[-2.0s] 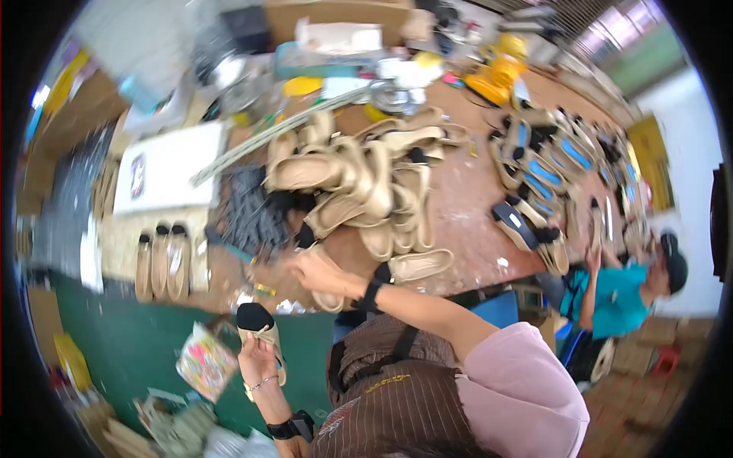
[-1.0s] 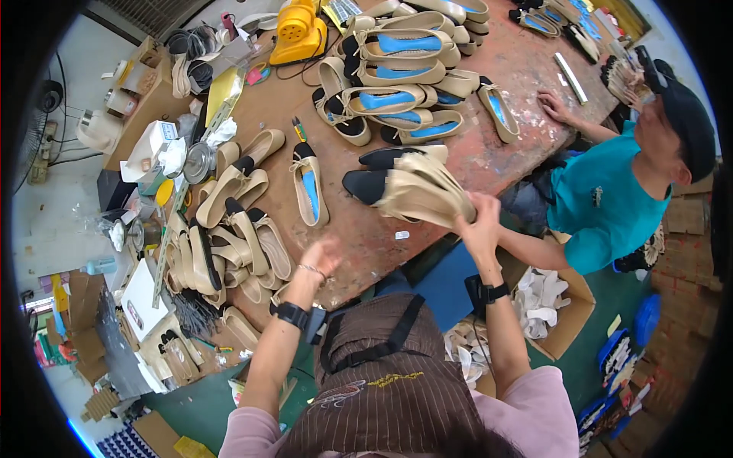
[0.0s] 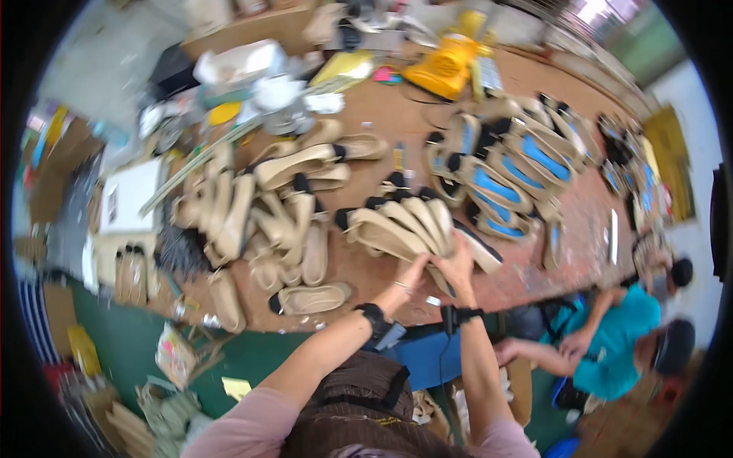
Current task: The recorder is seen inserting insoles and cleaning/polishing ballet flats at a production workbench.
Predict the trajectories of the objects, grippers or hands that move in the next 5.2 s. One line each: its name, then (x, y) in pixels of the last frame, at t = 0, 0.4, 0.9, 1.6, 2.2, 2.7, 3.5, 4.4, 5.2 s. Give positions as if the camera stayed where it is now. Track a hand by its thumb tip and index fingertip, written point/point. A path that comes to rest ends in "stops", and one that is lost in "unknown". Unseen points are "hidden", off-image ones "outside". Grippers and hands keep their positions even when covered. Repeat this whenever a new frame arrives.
stack of beige ballet flats: (399, 226) (299, 189) (259, 177) (295, 215) stops
bunch of white and tan insoles: hidden hidden hidden hidden (378, 426) (378, 426) (378, 426) (381, 410) (387, 420)
left hand: (431, 257)/(429, 255) (322, 248)/(315, 231) (249, 207)/(242, 199) (277, 320)/(277, 314) (385, 413)/(388, 414) (389, 405)/(397, 402) (388, 358)/(391, 354) (419, 400)/(439, 386) (401, 409)/(410, 405)
right hand: (432, 259)/(456, 230) (327, 254)/(358, 211) (348, 309)/(346, 290) (382, 312)/(378, 297) (307, 318)/(295, 310) (293, 392)/(286, 391) (321, 452)/(321, 451) (369, 420)/(354, 418) (369, 425)/(362, 427)

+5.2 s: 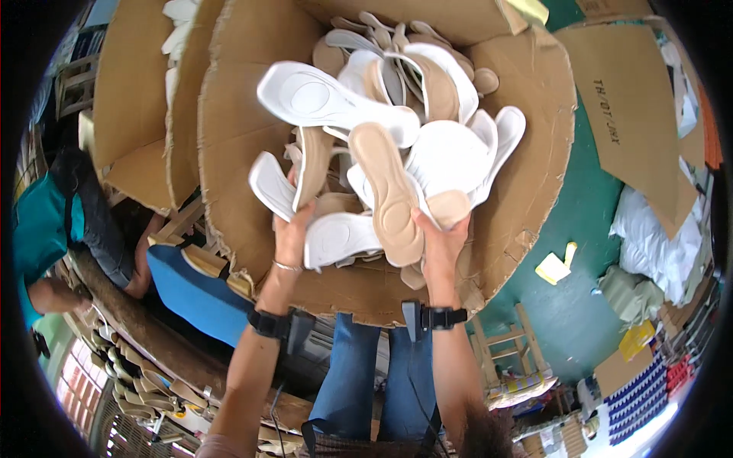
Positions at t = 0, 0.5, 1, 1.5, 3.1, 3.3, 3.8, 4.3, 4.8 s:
bunch of white and tan insoles: (384, 160) (418, 218) outside hidden (216, 426) stops
left hand: (314, 204)/(302, 174) (355, 307)/(321, 267) outside outside (243, 434)/(240, 426) (252, 379)/(259, 347) (226, 290)/(244, 271) (242, 300)/(255, 281) (261, 325)/(274, 314)
right hand: (416, 211)/(449, 192) (453, 315)/(511, 258) outside unknown

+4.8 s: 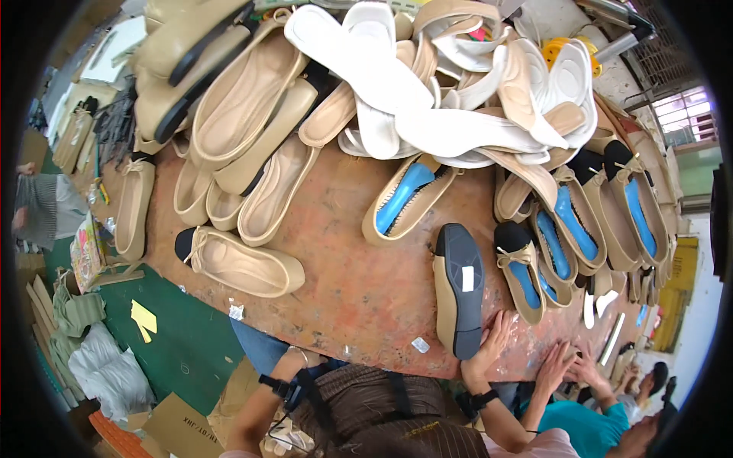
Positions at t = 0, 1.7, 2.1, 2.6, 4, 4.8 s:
beige ballet flat with black toe and dark sole: (459, 290) (386, 305) (387, 302) (375, 320) (375, 340) (381, 339)
white and tan insole: (464, 132) (464, 132) (445, 96) (459, 258) (401, 348) (396, 342)
left hand: (328, 366)/(322, 350) (363, 352)/(361, 345) (355, 348)/(352, 339) (348, 355)/(347, 349) (355, 375)/(302, 329) (337, 351)/(338, 331)
right hand: (486, 330)/(502, 311) (506, 252)/(494, 227) (426, 99)/(419, 116) (474, 268)/(450, 227) (350, 360)/(344, 345) (343, 360)/(324, 343)

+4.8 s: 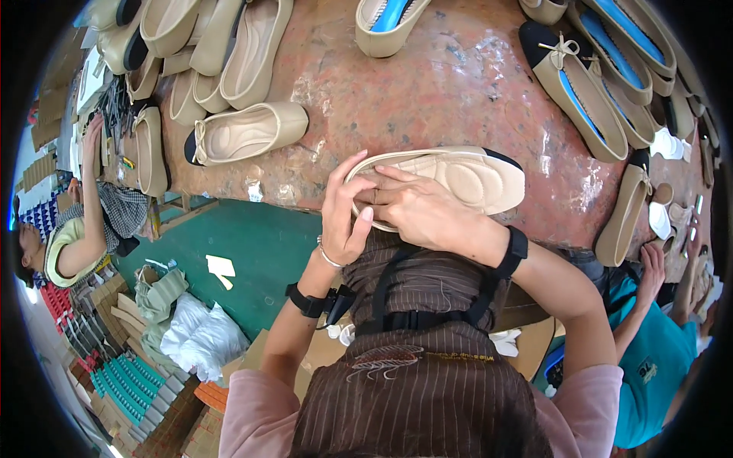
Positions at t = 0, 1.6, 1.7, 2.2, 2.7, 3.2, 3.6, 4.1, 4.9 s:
beige ballet flat with black toe and dark sole: (429, 185) (469, 151) (470, 151) (469, 148) (468, 154) (474, 156) (471, 151) (469, 165) (439, 188)
white and tan insole: (447, 183) (468, 162) (468, 162) (468, 161) (468, 159) (468, 173) (465, 165) (455, 189) (433, 185)
left hand: (370, 205)/(368, 179) (454, 251)/(448, 212) (455, 251)/(448, 213) (455, 251)/(444, 220) (456, 250)/(449, 206) (461, 249)/(455, 212) (460, 238)/(452, 206) (426, 235)/(444, 201) (386, 197)/(381, 152)
right hand: (386, 222)/(361, 204) (462, 186)/(452, 152) (463, 187)/(453, 152) (460, 191)/(455, 151) (459, 177)/(480, 134) (463, 156)/(468, 119) (469, 142)/(471, 133) (468, 170)/(476, 143) (416, 221)/(374, 183)

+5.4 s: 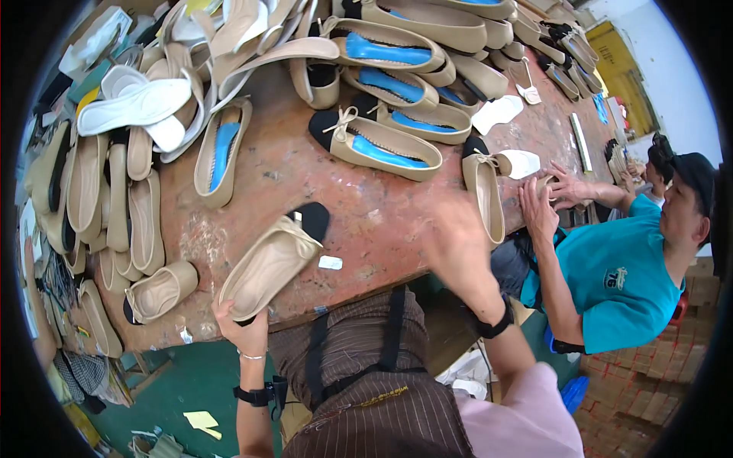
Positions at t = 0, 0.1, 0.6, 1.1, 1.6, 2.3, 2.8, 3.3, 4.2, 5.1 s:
beige ballet flat with black toe and bow: (222, 149) (222, 149) (222, 149) (222, 149) (228, 150) (226, 227) (226, 227) (226, 227) (267, 288) (278, 291)
beige ballet flat with black toe and dark sole: (273, 263) (269, 257) (288, 254) (301, 272) (238, 333) (97, 282) (90, 296) (94, 304) (102, 299) (102, 299)
white and tan insole: (266, 273) (263, 268) (291, 267) hidden hidden hidden hidden hidden hidden hidden
white and tan insole: (135, 108) (135, 108) (135, 108) (135, 108) (135, 108) (134, 111) (266, 41) (392, 197) (292, 281) (279, 289)
beige ballet flat with black toe and bow: (484, 192) (482, 190) (349, 192) (291, 240) (194, 325) (81, 285) (77, 305) (80, 310) stops
left hand: (265, 300)/(237, 299) (271, 302)/(239, 297) (328, 330)/(247, 277) (295, 294)/(260, 256) (215, 389)/(213, 342) (106, 287)/(85, 299) (110, 288)/(98, 302) (117, 323)/(104, 324) (270, 328)/(213, 302) (271, 342)/(198, 307)
right hand: (423, 242)/(428, 214) (472, 240)/(486, 221) (334, 294)/(344, 286) (315, 256)/(312, 252) (245, 200)/(232, 183) (161, 112)/(148, 86) (270, 22)/outside (439, 136)/(391, 127) (277, 313)/(262, 305) (261, 328)/(237, 320)

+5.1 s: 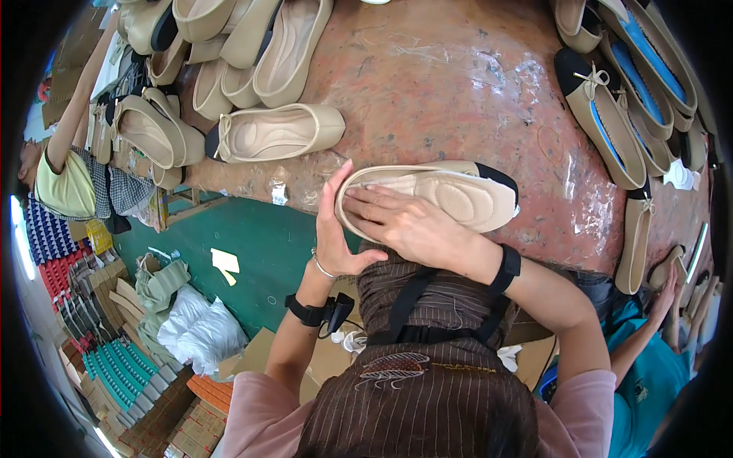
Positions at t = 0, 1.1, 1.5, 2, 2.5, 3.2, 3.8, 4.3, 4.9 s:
beige ballet flat with black toe and bow: (426, 199) (461, 191) (468, 189) (485, 171) (494, 146) (502, 131) (497, 127) (484, 117) (498, 163)
white and tan insole: (435, 200) (478, 201) (468, 233) (483, 188) (495, 158) (510, 145) (501, 149) (507, 142) (523, 198)
nested pair of beige ballet flats: (633, 238) (633, 238) (633, 238) (633, 238) (633, 238) (633, 238) (633, 238) (644, 222) (572, 136)
left hand: (391, 255)/(323, 176) (457, 199)/(427, 175) (450, 279)/(432, 196) (481, 250)/(441, 182) (477, 238)/(448, 183) (494, 211)/(453, 143) (490, 205)/(455, 139) (482, 177)/(450, 110) (498, 209)/(475, 148)
right hand: (381, 231)/(357, 208) (490, 168)/(522, 125) (462, 235)/(460, 203) (480, 166)/(495, 131) (469, 158)/(502, 115) (476, 154)/(506, 106) (497, 94)/(506, 66) (649, 228)/(659, 223) (572, 239)/(576, 215)

